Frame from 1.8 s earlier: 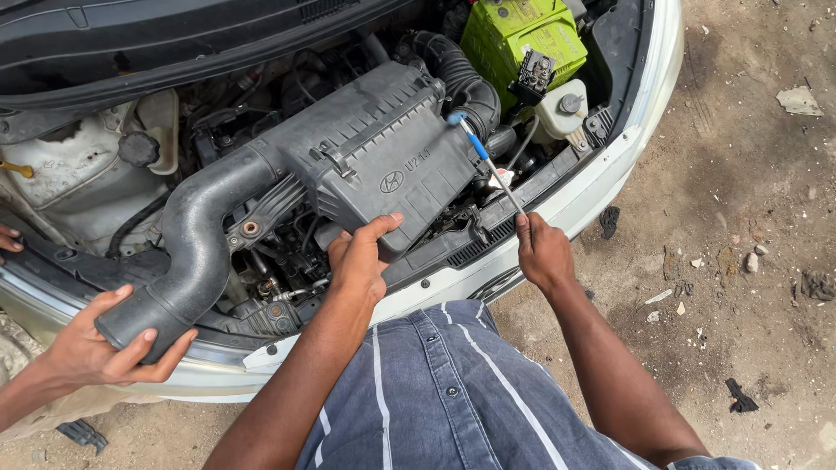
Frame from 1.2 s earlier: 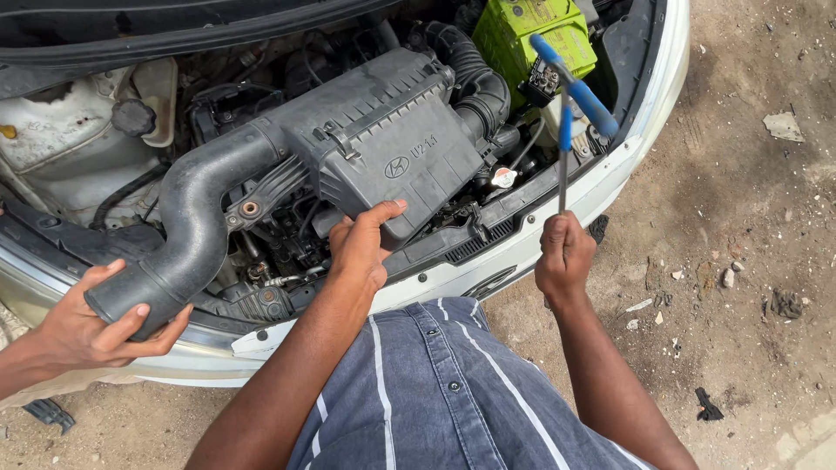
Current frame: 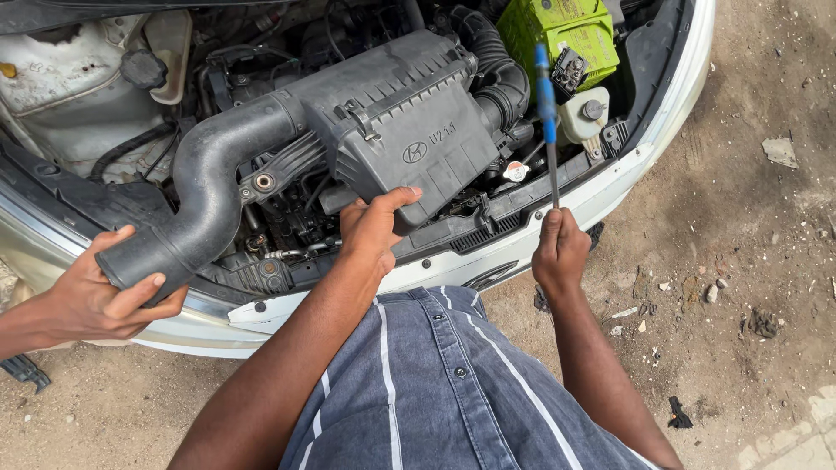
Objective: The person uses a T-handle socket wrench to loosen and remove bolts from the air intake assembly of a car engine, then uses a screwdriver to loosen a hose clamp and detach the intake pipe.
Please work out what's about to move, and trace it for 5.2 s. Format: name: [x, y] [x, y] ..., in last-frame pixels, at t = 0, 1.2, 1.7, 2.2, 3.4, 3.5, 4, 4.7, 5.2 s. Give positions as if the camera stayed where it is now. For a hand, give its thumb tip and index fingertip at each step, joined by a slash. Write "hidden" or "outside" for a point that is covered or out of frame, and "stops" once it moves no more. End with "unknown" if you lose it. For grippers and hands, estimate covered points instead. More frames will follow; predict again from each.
blue T-handle socket wrench: [550, 144] [554, 156] [643, 187] [631, 219] [531, 124] [530, 121] [537, 146] [513, 148] [520, 148]
left hand: [414, 195]/[399, 191] [403, 201]/[389, 191] [394, 200]/[382, 193] [396, 199]/[375, 197] [400, 101]/[355, 82] [399, 102]/[354, 81] [396, 104]/[350, 85] [395, 107]/[351, 89] [396, 112]/[353, 91]
right hand: [550, 212]/[544, 234] [557, 213]/[546, 242] [581, 245]/[570, 269] [739, 192]/[663, 199] [497, 122]/[511, 127] [499, 121]/[510, 123] [506, 140]/[511, 150] [500, 143]/[500, 155] [502, 143]/[503, 154]

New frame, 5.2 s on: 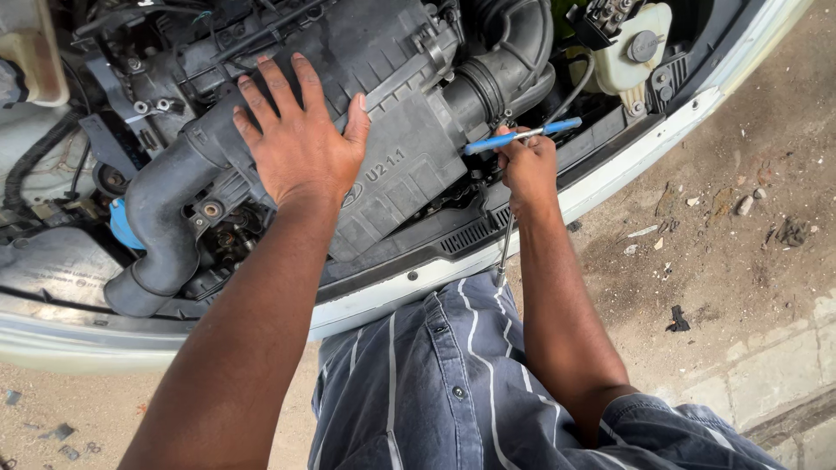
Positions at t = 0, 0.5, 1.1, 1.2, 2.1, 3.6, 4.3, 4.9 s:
dark grey air filter housing with intake duct: [329, 144] [328, 155] [329, 159] [329, 158] [336, 146] [329, 116] [332, 108] [339, 120]
blue T-handle socket wrench: [521, 144] [520, 152] [518, 157] [515, 156] [536, 152] [471, 191] [485, 132] [489, 151]
left hand: [356, 102]/[293, 61] [352, 108]/[287, 65] [355, 110]/[289, 65] [356, 110]/[290, 65] [360, 104]/[296, 58] [354, 110]/[301, 34] [361, 109]/[293, 31] [364, 118]/[298, 44]
right hand: [500, 131]/[499, 150] [492, 140]/[492, 145] [487, 146]/[486, 152] [486, 145]/[487, 155] [500, 147]/[507, 156] [518, 251]/[522, 241] [520, 211]/[526, 228] [526, 211]/[529, 232]

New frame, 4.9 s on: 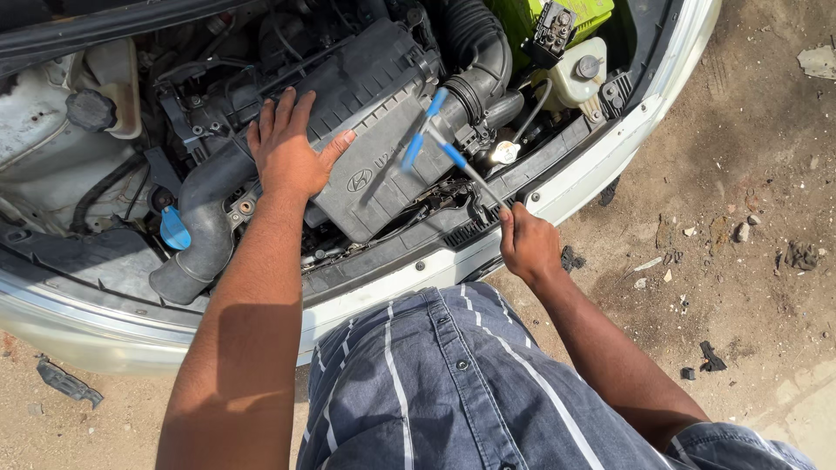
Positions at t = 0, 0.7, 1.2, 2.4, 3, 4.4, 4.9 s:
blue T-handle socket wrench: [461, 162] [449, 208] [458, 178] [487, 194] [475, 180] [476, 154] [463, 166]
left hand: [357, 139]/[311, 95] [358, 136]/[311, 92] [355, 138]/[307, 94] [357, 133]/[314, 94] [322, 119]/[313, 94] [316, 121]/[305, 95] [315, 117]/[304, 89]
right hand: [499, 207]/[509, 229] [508, 234]/[526, 250] [498, 211]/[509, 232] [520, 249]/[528, 268] [508, 229]/[520, 260] [503, 205]/[509, 242] [497, 222]/[507, 255]

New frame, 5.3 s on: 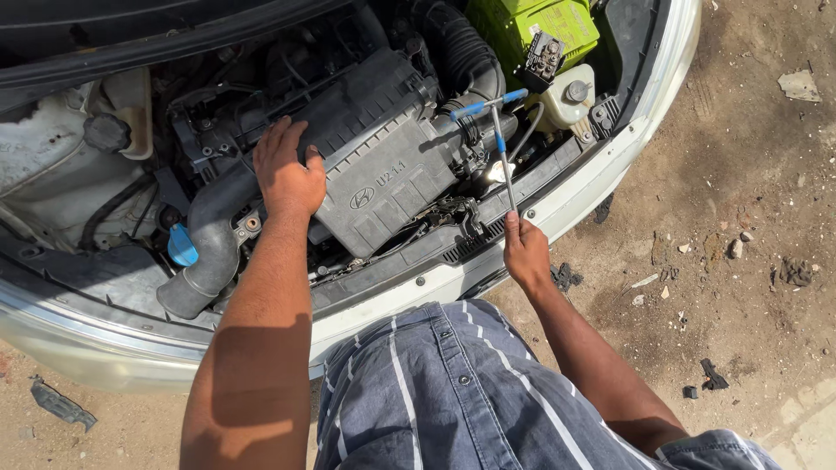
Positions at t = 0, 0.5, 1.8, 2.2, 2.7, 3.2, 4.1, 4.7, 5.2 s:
dark grey air filter housing with intake duct: [344, 162] [346, 158] [338, 163] [335, 164] [328, 168] [303, 186] [340, 151] stops
blue T-handle socket wrench: [503, 154] [511, 147] [519, 111] [540, 119] [528, 107] [558, 67] [561, 44] [543, 58] [571, 71]
green-handled screwdriver: hidden hidden hidden hidden hidden hidden outside [199, 420] [221, 288]
left hand: [308, 150]/[300, 125] [312, 150]/[303, 126] [303, 153]/[295, 130] [302, 152]/[294, 129] [295, 151]/[285, 127] [277, 157]/[266, 134] unknown
right hand: [506, 214]/[508, 247] [527, 216]/[530, 247] [536, 187]/[531, 220] [552, 189]/[549, 224] [545, 173]/[537, 196] [558, 138]/[567, 129] [560, 122]/[590, 107] [568, 161]/[614, 140] [393, 296]/[392, 295]

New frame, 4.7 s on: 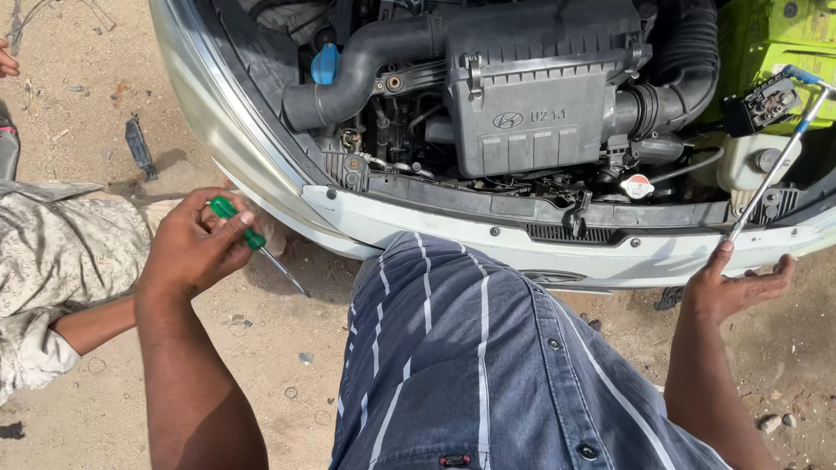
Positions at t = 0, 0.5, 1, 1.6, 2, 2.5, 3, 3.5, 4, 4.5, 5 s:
dark grey air filter housing with intake duct: [512, 86] [512, 86] [512, 86] [525, 112] [526, 115] [520, 118] [514, 110] [494, 120] [494, 104] [501, 108] [499, 110]
blue T-handle socket wrench: [792, 141] [822, 166] stops
green-handled screwdriver: [251, 236] [366, 138] [578, 222] [603, 190] [606, 189] [601, 175] [640, 201] [592, 201] [586, 184] [592, 193] [637, 204]
left hand: [256, 224]/[240, 203] [428, 144]/[410, 125] [602, 240]/[618, 211] [589, 100]/[574, 29] [588, 94]/[568, 29] [587, 93]/[570, 26] [575, 91]/[560, 27] [541, 106]/[534, 43] [558, 89]/[544, 25] [562, 87]/[549, 23] [558, 93]/[543, 30]
right hand: [721, 251]/[789, 263] [518, 255]/[503, 253] [630, 195]/[615, 188] [631, 175]/[653, 170] [636, 167]/[654, 160] [641, 146]/[660, 145] [687, 165]/[680, 161] [646, 187]/[650, 183] [629, 180]/[642, 172] [632, 175]/[640, 172] [669, 187]/[673, 182]

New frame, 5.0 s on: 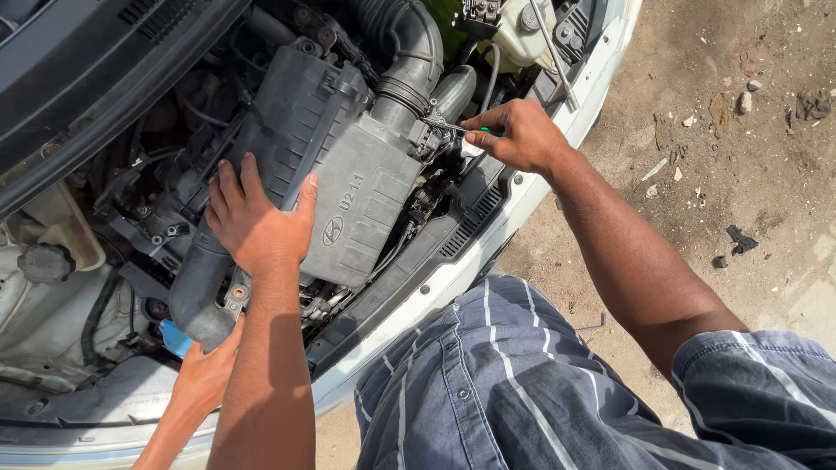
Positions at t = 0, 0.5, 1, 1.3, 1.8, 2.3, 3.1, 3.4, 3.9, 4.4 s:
dark grey air filter housing with intake duct: [313, 183] [314, 186] [305, 183] [307, 179] [311, 181] [311, 187] [312, 176] [314, 186] [309, 185] [296, 181]
green-handled screwdriver: [478, 131] [467, 173] [458, 149] [468, 136] [473, 122] [447, 160] [479, 106] [474, 177] [423, 176] [416, 161]
right hand: [466, 143]/[467, 127] [455, 175]/[457, 154] [448, 156]/[451, 142] [459, 145]/[459, 133] [467, 136]/[464, 125] [442, 164]/[442, 145] [479, 126]/[470, 115] [459, 181]/[462, 159] [411, 182]/[422, 160] [405, 162]/[421, 149]

